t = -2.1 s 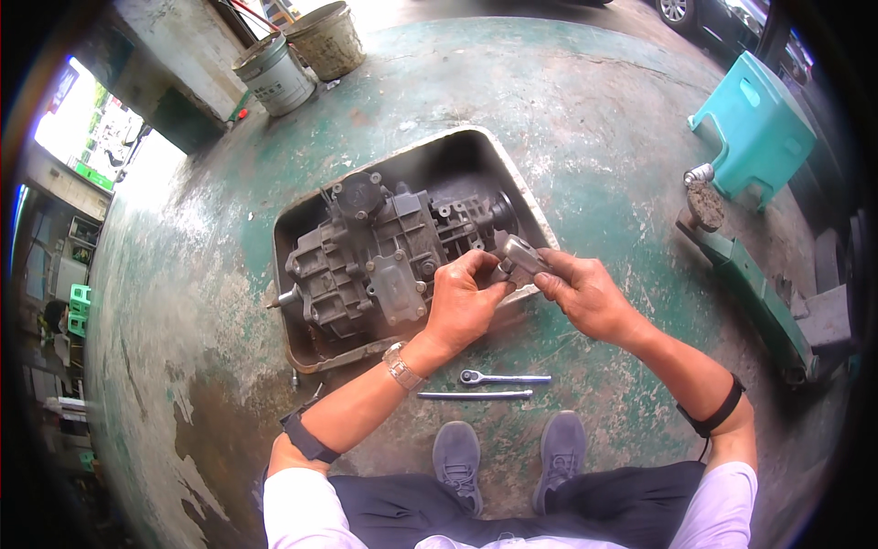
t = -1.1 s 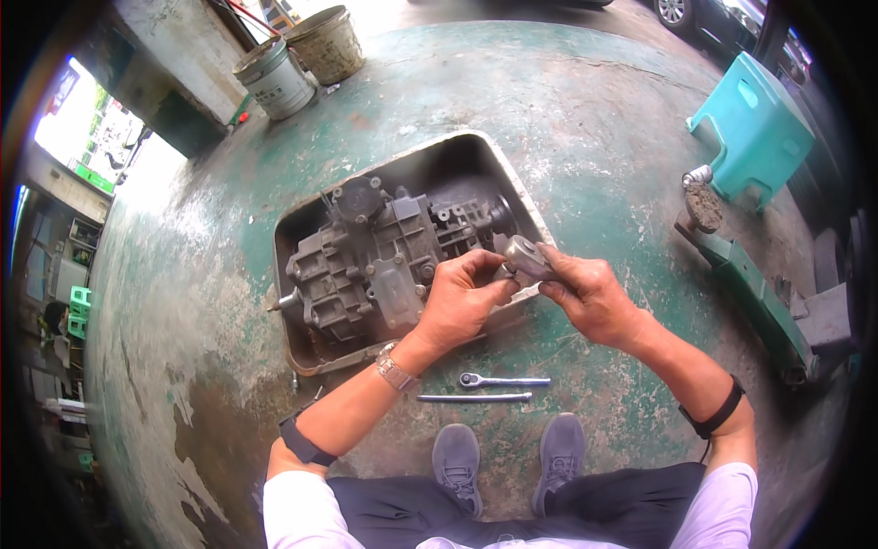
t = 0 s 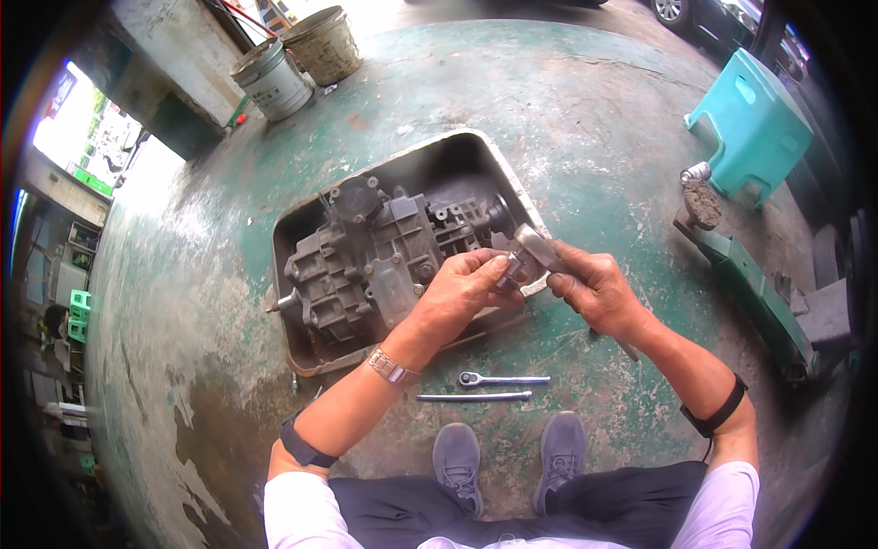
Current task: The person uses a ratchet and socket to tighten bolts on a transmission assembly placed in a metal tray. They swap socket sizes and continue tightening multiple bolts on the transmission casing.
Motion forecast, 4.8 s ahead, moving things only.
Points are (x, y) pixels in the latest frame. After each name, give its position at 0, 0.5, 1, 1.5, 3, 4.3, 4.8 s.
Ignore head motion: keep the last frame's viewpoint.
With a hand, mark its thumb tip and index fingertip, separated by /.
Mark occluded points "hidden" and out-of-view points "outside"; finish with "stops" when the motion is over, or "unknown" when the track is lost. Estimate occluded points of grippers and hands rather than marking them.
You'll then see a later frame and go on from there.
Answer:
large chrome ratchet wrench: (550, 259) (552, 271) (574, 264) (565, 271) (547, 312) (484, 280) (439, 260)
short chrome socket: (509, 270) (508, 278) (515, 278) (517, 279) hidden (423, 268) hidden
left hand: (515, 261)/(521, 263) (519, 298)/(525, 278) (522, 297)/(530, 275) (528, 300)/(531, 274) (526, 322)/(519, 317) (404, 244)/(407, 240) (378, 246)/(380, 224)
right hand: (552, 284)/(543, 246) (552, 298)/(544, 255) (564, 293)/(560, 254) (559, 302)/(558, 265) (528, 352)/(548, 279) (498, 301)/(493, 304) (455, 281)/(461, 279)

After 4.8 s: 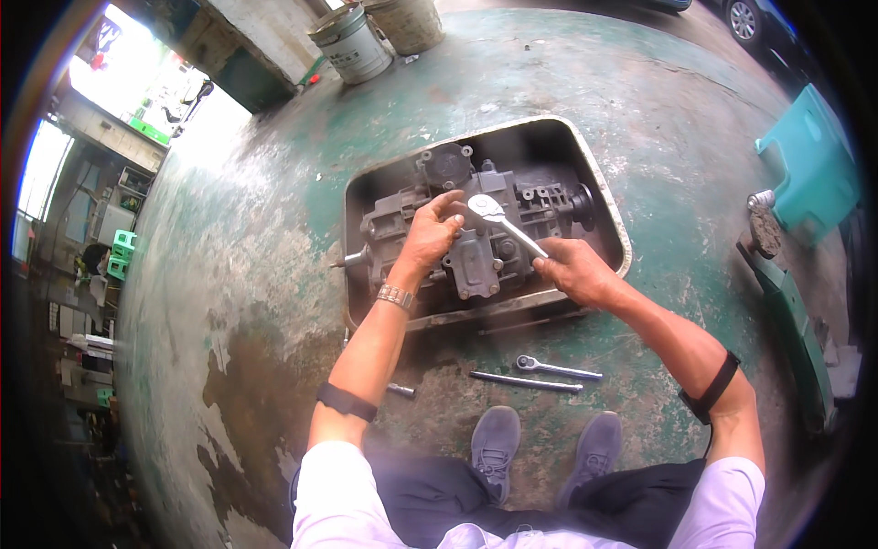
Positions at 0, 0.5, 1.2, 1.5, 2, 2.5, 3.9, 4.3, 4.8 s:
large chrome ratchet wrench: (524, 239) (524, 239) (522, 226) (510, 204) (508, 202) (509, 201) (511, 279) (507, 280) (503, 283)
left hand: (463, 215)/(466, 195) (485, 224)/(476, 203) (481, 255)/(476, 234) (473, 247)/(467, 235) (468, 244)/(460, 232) (467, 241)/(458, 231) (454, 241)/(472, 208) (459, 242)/(468, 218) (455, 240)/(469, 220)
right hand: (537, 262)/(541, 261) (546, 263)/(540, 246) (552, 232)/(557, 216) (540, 204)/(557, 182) (542, 197)/(556, 177) (541, 200)/(556, 182) (540, 328)/(539, 325) (539, 322)/(539, 321) (527, 327)/(528, 326)

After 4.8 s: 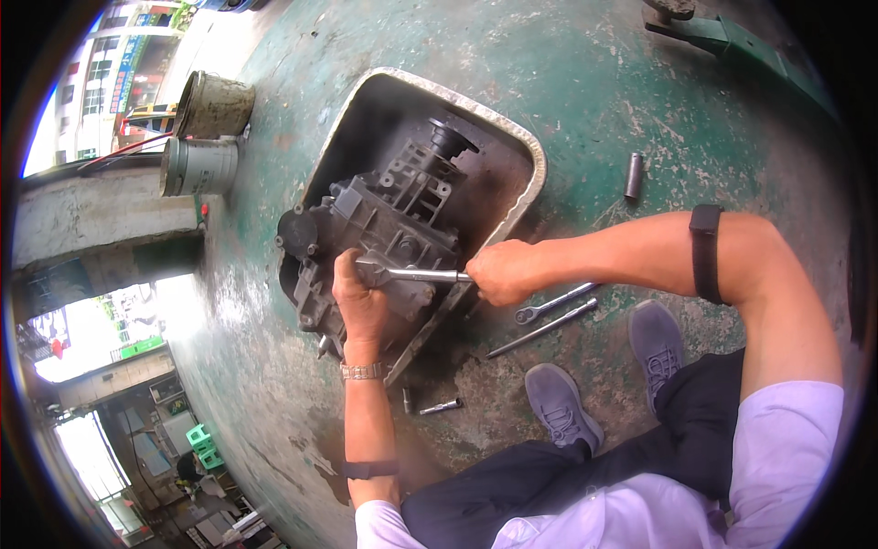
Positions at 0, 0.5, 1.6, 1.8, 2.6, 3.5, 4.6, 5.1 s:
large chrome ratchet wrench: (436, 276) (434, 267) (428, 285) (427, 283) (427, 280) (377, 202) (395, 203) (408, 214)
left hand: (368, 274)/(360, 251) (377, 277)/(363, 250) (389, 264)/(370, 251) (383, 269)/(368, 271) (386, 278)/(384, 278) (385, 267)/(357, 254) (389, 263)/(367, 256) (387, 268)/(366, 257)
right hand: (490, 296)/(494, 289) (487, 290)/(493, 276) (478, 322)/(485, 306) (480, 320)/(488, 304) (484, 314)/(487, 297) (401, 157)/(395, 156) (419, 197)/(435, 162) (427, 213)/(451, 178)

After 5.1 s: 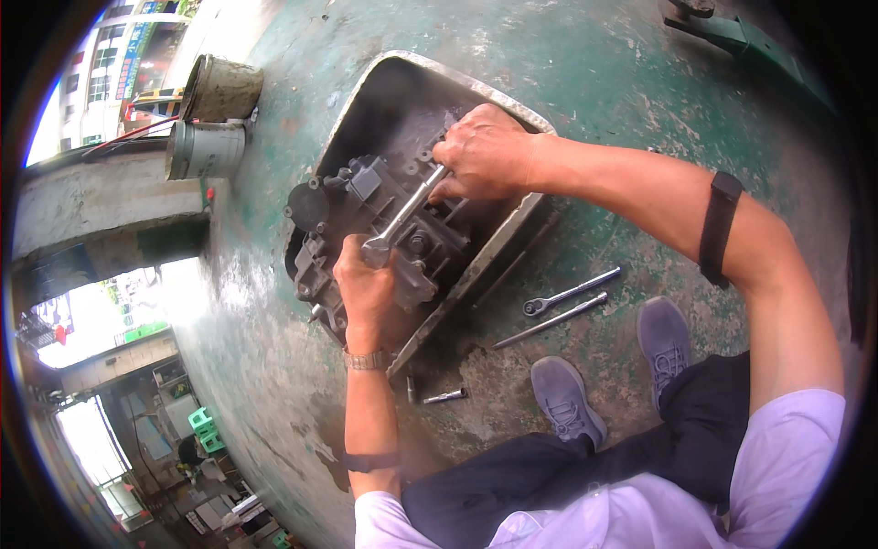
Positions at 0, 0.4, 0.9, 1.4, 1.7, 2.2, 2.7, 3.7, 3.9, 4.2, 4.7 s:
large chrome ratchet wrench: (418, 199) (417, 208) (420, 211) (418, 217) (423, 224) (429, 235) (424, 237) (426, 225) (428, 227) (424, 204) (429, 163)
left hand: (396, 254)/(374, 242) (317, 273)/(323, 278) (290, 297)/(293, 297) (290, 287)/(309, 280) (303, 285)/(313, 283) (304, 291)/(313, 288) (300, 290)/(309, 289) (302, 289)/(312, 290) (306, 294)/(318, 297) (314, 298)/(324, 309) (316, 289)/(324, 295)
right hand: (439, 199)/(464, 164) (444, 204)/(474, 169) (446, 201)/(471, 173) (445, 205)/(469, 180) (451, 214)/(475, 192) (469, 233)/(482, 204) (468, 231)/(479, 204) (459, 217)/(477, 195) (464, 214)/(481, 189) (448, 178)/(463, 153) (455, 145)/(454, 125)

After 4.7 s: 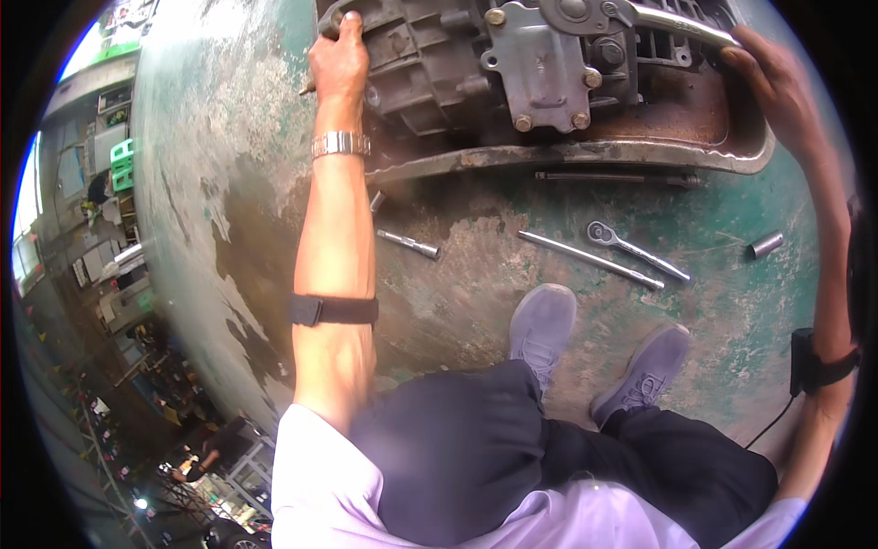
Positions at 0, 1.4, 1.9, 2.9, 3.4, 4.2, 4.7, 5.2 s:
large chrome ratchet wrench: (665, 21) (652, 84) (660, 39) (670, 26) (666, 39) (687, 5) (663, 176) (653, 185)
left hand: (355, 14)/(353, 30) (352, 19)/(353, 30) (351, 22)/(357, 39) (359, 17)/(360, 29) (356, 16)/(357, 21) (353, 15)/(358, 28) (348, 16)/(354, 26) (331, 35)/(338, 55)
right hand: (724, 51)/(725, 37) (685, 128)/(707, 139) (728, 54)/(736, 44) (710, 41)/(734, 37) (708, 57)/(744, 63) (740, 39)/(771, 56) (705, 209)/(727, 209) (694, 219)/(723, 204)

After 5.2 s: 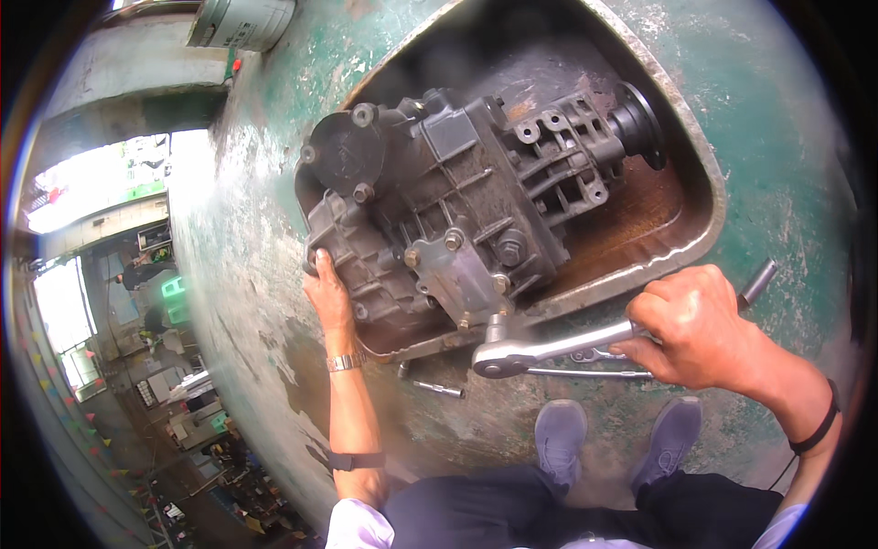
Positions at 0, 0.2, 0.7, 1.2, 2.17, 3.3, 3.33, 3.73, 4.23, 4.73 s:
large chrome ratchet wrench: (579, 342) (563, 333) (536, 332) (529, 321) (544, 278) (540, 208) (540, 209) (524, 221) (546, 261) (539, 288)
short chrome socket: (495, 329) (473, 311) (441, 286) (444, 265) (466, 236) hidden hidden hidden hidden hidden
left hand: (320, 251)/(333, 261) (317, 252)/(334, 270) (309, 256)/(326, 259) (303, 257)/(323, 266) (302, 255)/(324, 265) (315, 263)/(306, 238) (314, 265)/(306, 239) (317, 257)/(315, 236) (326, 251)/(325, 235) (323, 251)/(321, 232)
right hand: (628, 352)/(656, 328) (616, 346)/(642, 321) (594, 354)/(603, 319) (594, 345)/(600, 317) (617, 296)/(608, 271) (590, 181)/(631, 167) (587, 179)/(630, 167) (590, 213)/(645, 197) (601, 283)/(645, 286) (580, 318)/(616, 319)

